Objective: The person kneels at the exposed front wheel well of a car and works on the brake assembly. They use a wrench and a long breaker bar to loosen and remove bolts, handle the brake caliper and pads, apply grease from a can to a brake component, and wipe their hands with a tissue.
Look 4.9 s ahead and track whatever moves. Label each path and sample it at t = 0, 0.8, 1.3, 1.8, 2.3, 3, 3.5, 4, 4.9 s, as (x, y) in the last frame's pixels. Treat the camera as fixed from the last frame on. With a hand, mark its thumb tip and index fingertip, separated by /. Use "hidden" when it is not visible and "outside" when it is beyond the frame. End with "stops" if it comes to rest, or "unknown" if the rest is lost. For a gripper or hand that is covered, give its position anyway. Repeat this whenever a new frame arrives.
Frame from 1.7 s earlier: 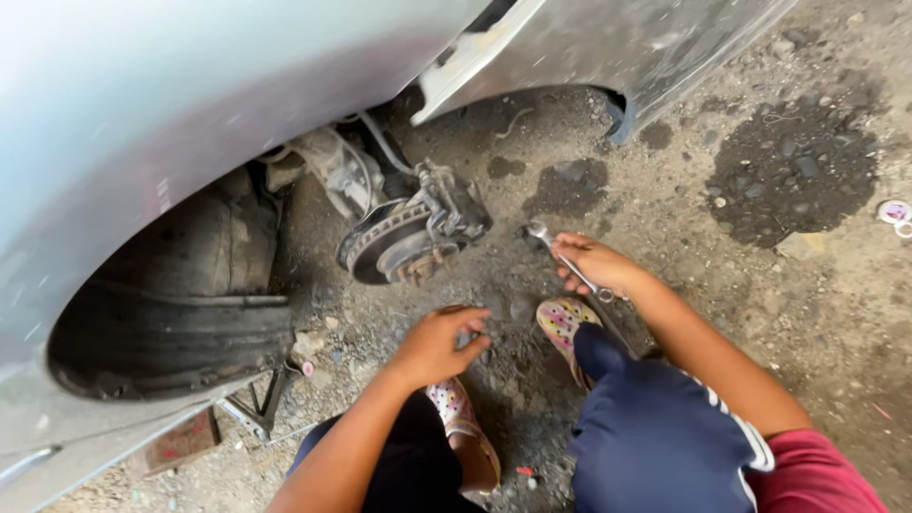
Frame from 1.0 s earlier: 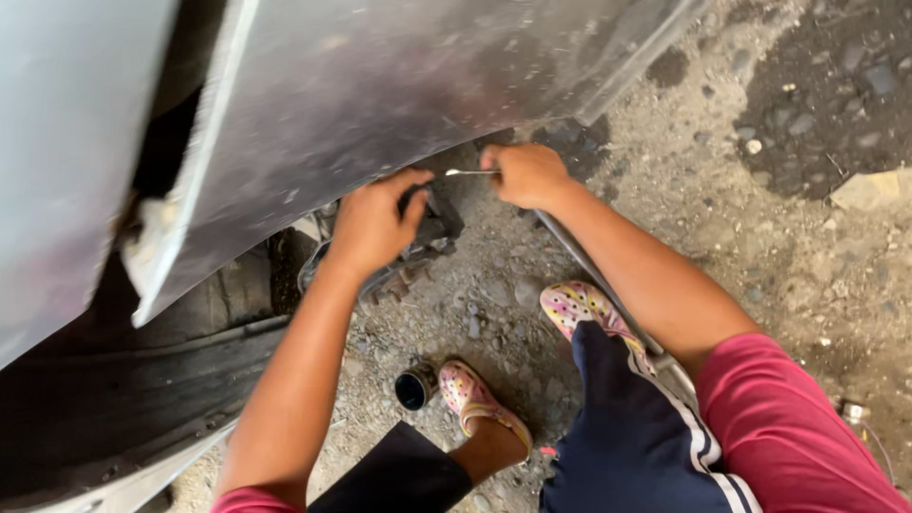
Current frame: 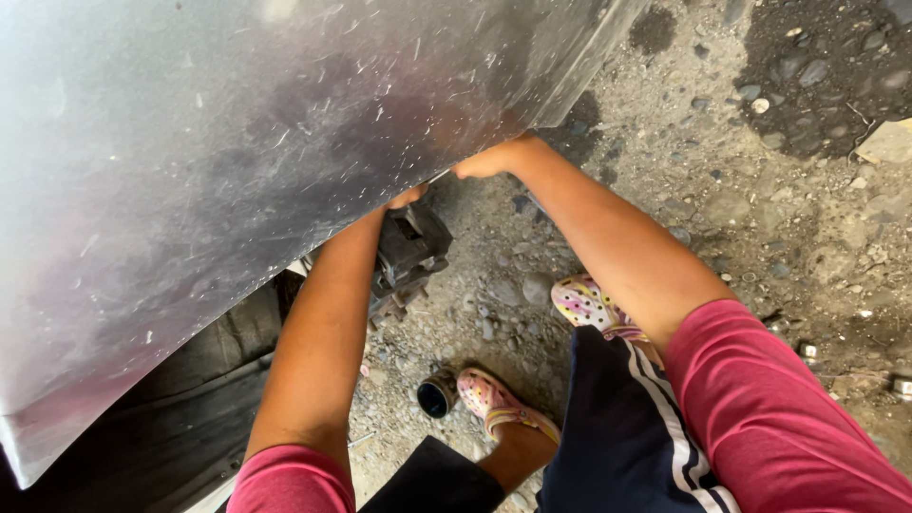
left hand: (411, 125)/(412, 116) (343, 144)/(345, 140) (322, 129)/(324, 124) (366, 108)/(365, 100) (389, 122)/(389, 113) (374, 113)/(373, 105) (371, 127)/(371, 118) (418, 130)/(425, 123) (418, 184)/(416, 178)
right hand: (446, 169)/(425, 136) (481, 106)/(478, 84) (460, 136)/(445, 120) (430, 162)/(425, 157) (452, 164)/(449, 154) (456, 167)/(449, 163) (424, 152)/(419, 147) (387, 172)/(392, 170) (421, 135)/(410, 161)

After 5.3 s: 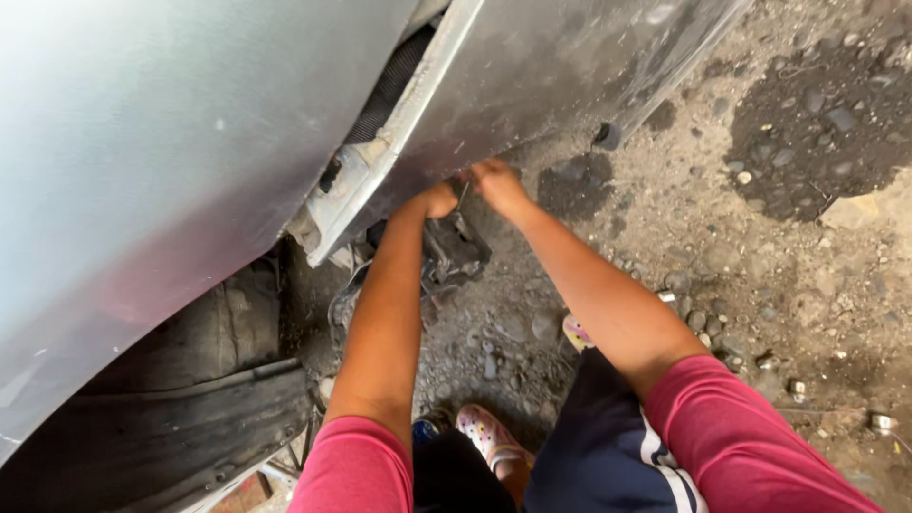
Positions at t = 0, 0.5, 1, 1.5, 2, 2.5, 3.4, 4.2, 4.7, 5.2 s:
silver combination wrench: (465, 191) (478, 188) (489, 193) (477, 183) (476, 191) (487, 194) hidden (469, 180) (478, 182) (482, 192)
left hand: (460, 190)/(462, 183) (474, 199)/(468, 194) (474, 192)/(462, 187) (465, 167)/(452, 153) (469, 179)/(463, 164) (464, 196)/(457, 187) (454, 179)/(455, 163) (461, 165)/(457, 145) (458, 164)/(449, 139) (467, 174)/(455, 144)
right hand: (462, 147)/(450, 140) (491, 145)/(480, 154) (510, 146)/(498, 157) (486, 153)/(469, 150) (495, 150)/(484, 156) (508, 147)/(497, 160) (455, 157)/(454, 158) (458, 144)/(451, 158) (482, 146)/(473, 160) (493, 152)/(481, 166)

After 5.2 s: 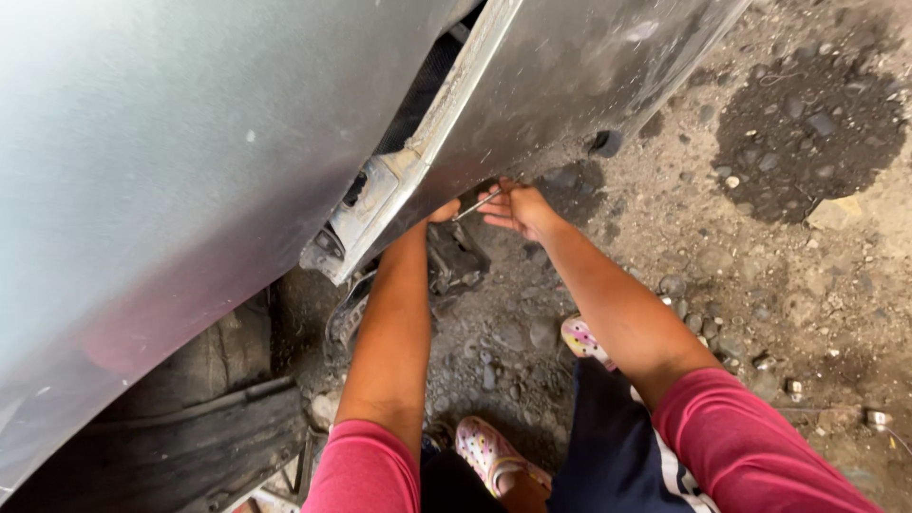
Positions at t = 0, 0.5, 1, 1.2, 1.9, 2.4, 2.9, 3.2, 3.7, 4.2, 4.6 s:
silver combination wrench: (480, 204) (472, 203) (478, 198) (482, 190) (487, 187) (489, 183) (490, 188) (491, 188) (490, 186) (484, 193) (487, 195)
long steel breaker bar: hidden hidden hidden hidden hidden hidden (604, 327) (614, 330) (618, 332) (564, 271) (564, 234)
left hand: (464, 186)/(452, 157) (458, 180)/(439, 148) (460, 182)/(437, 146) (471, 192)/(453, 155) (490, 251)/(470, 216) (493, 254)/(469, 211) (498, 254)/(465, 229) (499, 254)/(467, 224) (496, 252)/(465, 235) (496, 250)/(465, 226) (496, 253)/(465, 234)
right hand: (491, 164)/(480, 178) (478, 179)/(457, 185) (481, 178)/(458, 188) (482, 183)/(458, 185) (464, 190)/(439, 195) (465, 191)/(439, 194) (613, 316)/(630, 304) (624, 337)/(639, 318) (637, 330)/(650, 317) (585, 258)/(601, 261) (591, 227)/(605, 231)

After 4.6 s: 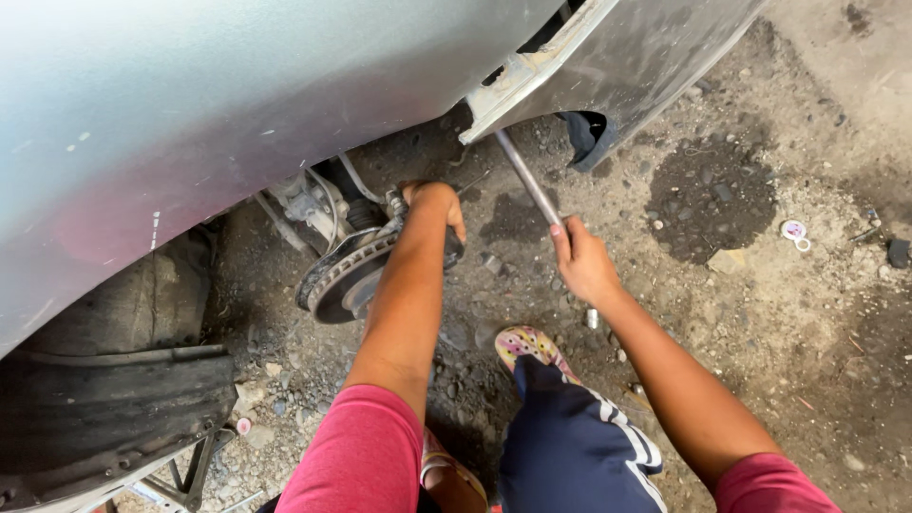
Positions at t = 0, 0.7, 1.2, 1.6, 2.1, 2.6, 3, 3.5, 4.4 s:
silver combination wrench: (465, 191) (468, 187) (463, 194) hidden hidden hidden (455, 207) (453, 200) hidden
long steel breaker bar: (551, 217) (552, 200) (557, 206) (546, 296) (585, 300) (541, 248) stops
left hand: (464, 245)/(435, 224) (465, 244)/(435, 219) (464, 246)/(437, 219) (463, 240)/(439, 208) (459, 242)/(441, 215) (455, 244)/(436, 208) (464, 189)/(439, 180) (453, 182)/(430, 174) (459, 193)/(437, 179)
right hand: (555, 232)/(563, 239) (552, 221)/(558, 226) (555, 208)/(562, 208) (525, 272)/(529, 272) (587, 312)/(602, 304) (452, 239)/(441, 201) (463, 209)/(468, 207) (457, 199)/(474, 202) (461, 193)/(464, 182)

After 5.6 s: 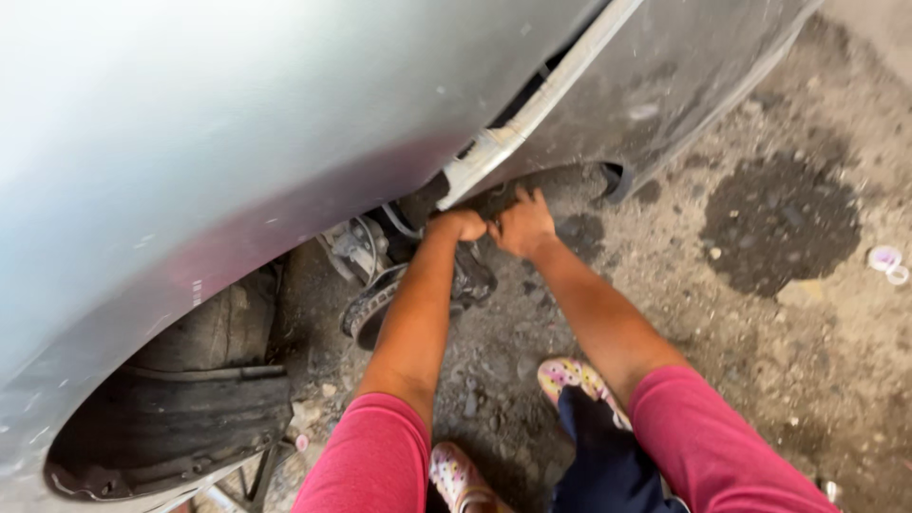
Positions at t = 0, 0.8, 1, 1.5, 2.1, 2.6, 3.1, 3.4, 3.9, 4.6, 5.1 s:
silver combination wrench: (489, 224) (501, 224) (500, 228) (488, 243) (475, 246) (479, 248) (475, 250) (473, 251) (469, 252) (481, 241) (503, 214)
left hand: (489, 226)/(479, 220) (494, 227)/(486, 219) (495, 228)/(487, 218) (489, 229)/(484, 215) (468, 234)/(468, 217) (465, 229)/(461, 211) (459, 215)/(450, 194) (461, 214)/(450, 194) (463, 224)/(452, 206) (478, 227)/(464, 212) (497, 247)/(484, 237)
right hand: (484, 227)/(501, 219) (485, 231)/(495, 235) (487, 232)/(497, 239) (488, 236)/(495, 243) (486, 235)/(486, 212) (492, 218)/(494, 192) (491, 232)/(493, 217) (475, 225)/(475, 200) (474, 224)/(471, 199) (484, 219)/(485, 188) (595, 337)/(619, 326)

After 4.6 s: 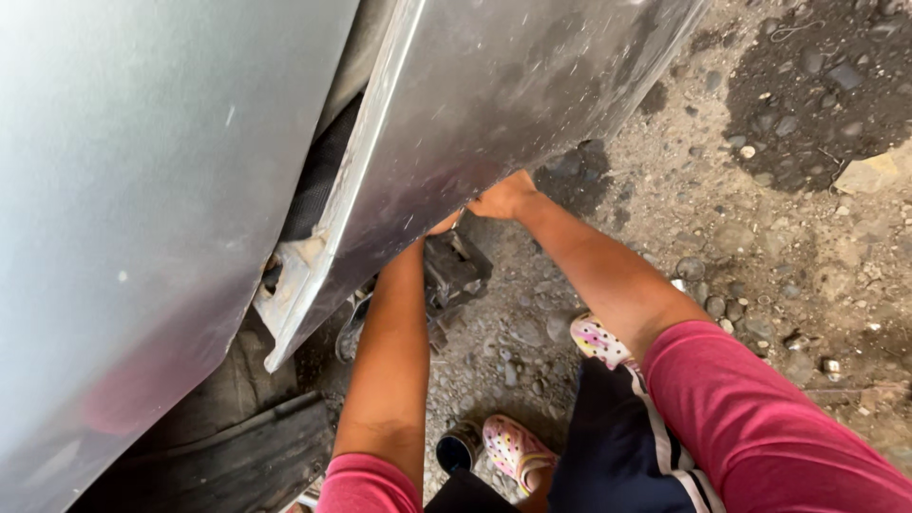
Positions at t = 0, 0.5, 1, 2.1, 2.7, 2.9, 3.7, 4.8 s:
silver combination wrench: (462, 215) (477, 177) (475, 176) (474, 177) (474, 187) (479, 177) (474, 204) hidden
long steel breaker bar: (591, 228) (591, 228) (621, 325) (555, 253) (565, 241) (545, 217) (568, 252) (677, 322)
left hand: (454, 199)/(437, 184) (479, 217)/(465, 207) (487, 248)/(462, 234) (491, 247)/(473, 249) (495, 261)/(475, 250) (491, 248)/(470, 235) (492, 259)/(470, 250) (489, 250)/(470, 242)
right hand: (453, 194)/(444, 158) (613, 284)/(638, 265) (624, 325)/(647, 310) (581, 248)/(589, 233) (587, 236)/(603, 235) (571, 219)/(587, 216) (574, 238)/(593, 235) (698, 325)/(720, 315)

